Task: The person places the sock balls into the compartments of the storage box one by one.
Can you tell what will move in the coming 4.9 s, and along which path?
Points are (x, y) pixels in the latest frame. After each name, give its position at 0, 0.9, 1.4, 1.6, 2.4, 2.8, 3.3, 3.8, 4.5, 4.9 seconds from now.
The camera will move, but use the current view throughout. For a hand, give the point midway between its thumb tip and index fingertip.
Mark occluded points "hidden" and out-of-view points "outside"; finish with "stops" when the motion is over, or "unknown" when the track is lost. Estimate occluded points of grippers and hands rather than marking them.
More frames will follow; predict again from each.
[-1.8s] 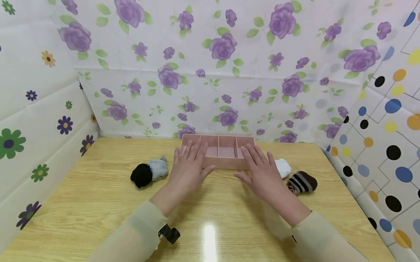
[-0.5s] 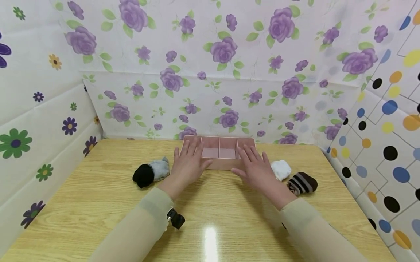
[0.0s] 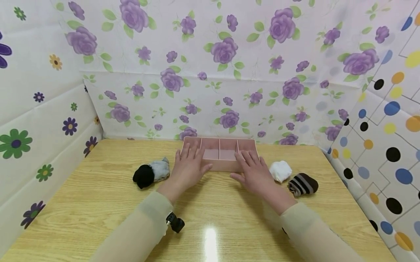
left hand: (206, 153) (205, 160) (205, 161) (203, 162) (188, 159) (173, 160) (157, 165) (149, 170) (147, 174) (146, 170)
right hand: (230, 162) (234, 159) (237, 156) (238, 156) stops

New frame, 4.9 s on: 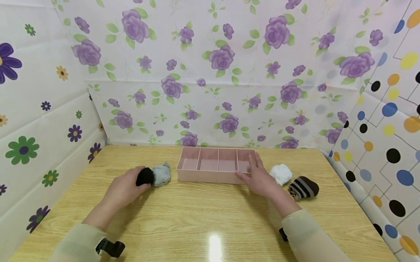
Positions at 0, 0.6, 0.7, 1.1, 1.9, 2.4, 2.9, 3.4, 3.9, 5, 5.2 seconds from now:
black sock ball: (145, 178) (162, 161) (166, 159) (178, 152) (190, 155) (190, 157) (190, 161) stops
left hand: (147, 175) (164, 158) (168, 156) (180, 151) (191, 154) (190, 154) (191, 154) (184, 150) (170, 154) (163, 169) (163, 170)

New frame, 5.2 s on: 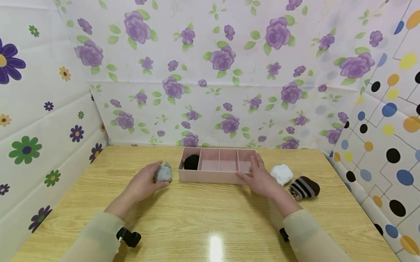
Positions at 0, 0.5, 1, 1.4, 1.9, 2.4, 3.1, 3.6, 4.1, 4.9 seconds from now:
gray sock ball: (163, 174) (163, 173) (163, 171) (161, 163) (168, 156) (188, 151) (206, 153) (210, 157) (210, 159) (210, 162)
left hand: (164, 170) (163, 171) (163, 170) (161, 162) (169, 155) (186, 149) (204, 152) (209, 155) stops

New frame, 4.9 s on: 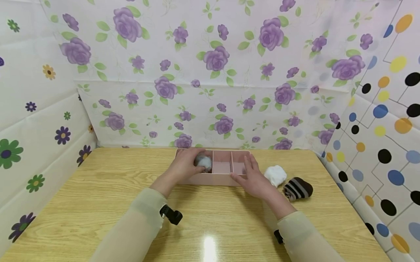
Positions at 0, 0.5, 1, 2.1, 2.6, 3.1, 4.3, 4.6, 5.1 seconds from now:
left hand: (203, 158) (194, 153) (185, 154) (185, 157) stops
right hand: (236, 163) (236, 163) (235, 163) (235, 162) (235, 163) (237, 160) (266, 161) (268, 167) (268, 172)

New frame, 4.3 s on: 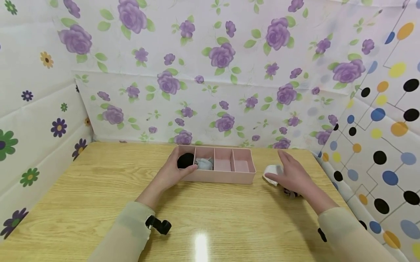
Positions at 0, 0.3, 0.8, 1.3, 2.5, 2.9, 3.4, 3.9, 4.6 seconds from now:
white sock ball: (273, 174) (273, 174) (273, 174) (273, 174) (274, 167) (274, 159) (266, 153) (252, 149) (233, 151)
right hand: (268, 160) (269, 166) (268, 171) (269, 172) (271, 164) (270, 157) (263, 151) (249, 147) (231, 150)

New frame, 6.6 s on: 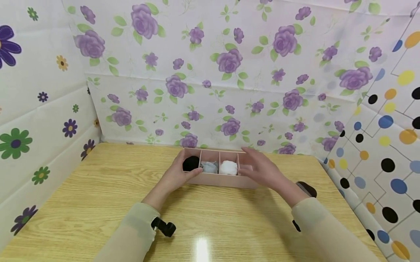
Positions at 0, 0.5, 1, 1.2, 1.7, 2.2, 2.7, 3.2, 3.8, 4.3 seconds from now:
brown striped sock ball: (306, 190) (306, 190) (306, 190) (306, 190) (306, 190) (306, 190) (306, 190) (294, 193) (295, 192) (293, 188)
right hand: (238, 158) (255, 163) (273, 167) (281, 168) (292, 176) (293, 182) (293, 185) (292, 186) (293, 187) (291, 183)

